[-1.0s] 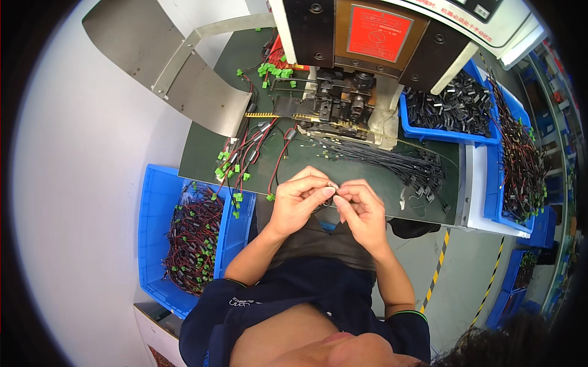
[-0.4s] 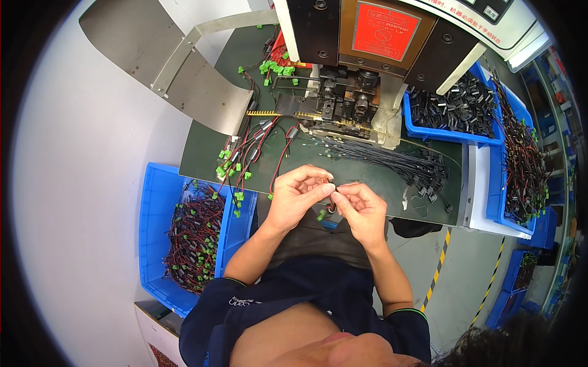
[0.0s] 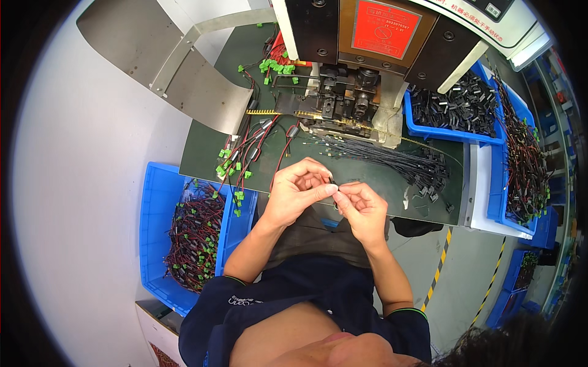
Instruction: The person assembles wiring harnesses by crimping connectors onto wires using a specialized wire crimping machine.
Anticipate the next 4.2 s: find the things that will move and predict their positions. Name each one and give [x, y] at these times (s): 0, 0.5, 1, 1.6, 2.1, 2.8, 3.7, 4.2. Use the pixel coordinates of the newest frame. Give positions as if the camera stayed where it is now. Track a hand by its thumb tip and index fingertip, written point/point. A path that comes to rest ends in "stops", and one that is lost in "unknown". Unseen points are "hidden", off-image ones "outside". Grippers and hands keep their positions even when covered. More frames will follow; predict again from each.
red and black wire harness with green connector: [334, 195] [337, 201] [334, 197] [333, 197] [331, 197] [337, 201] [349, 189] [349, 181]
red and black wire harness with green connector: [285, 148] [285, 148] [285, 148] [285, 148] [285, 148] [285, 148] [287, 135] [281, 138]
left hand: [330, 187]/[328, 172] [329, 183]/[330, 174] [329, 184]/[331, 176] [329, 184]/[331, 176] [329, 183]/[329, 181] [334, 186]/[338, 182] [293, 148]/[292, 133] [279, 148]/[278, 135]
right hand: [337, 196]/[338, 189] [339, 195]/[340, 189] [342, 192]/[339, 189] [339, 193]/[336, 189] [341, 190]/[341, 183] [339, 191]/[334, 196] [356, 155]/[346, 161] [356, 132]/[346, 136]

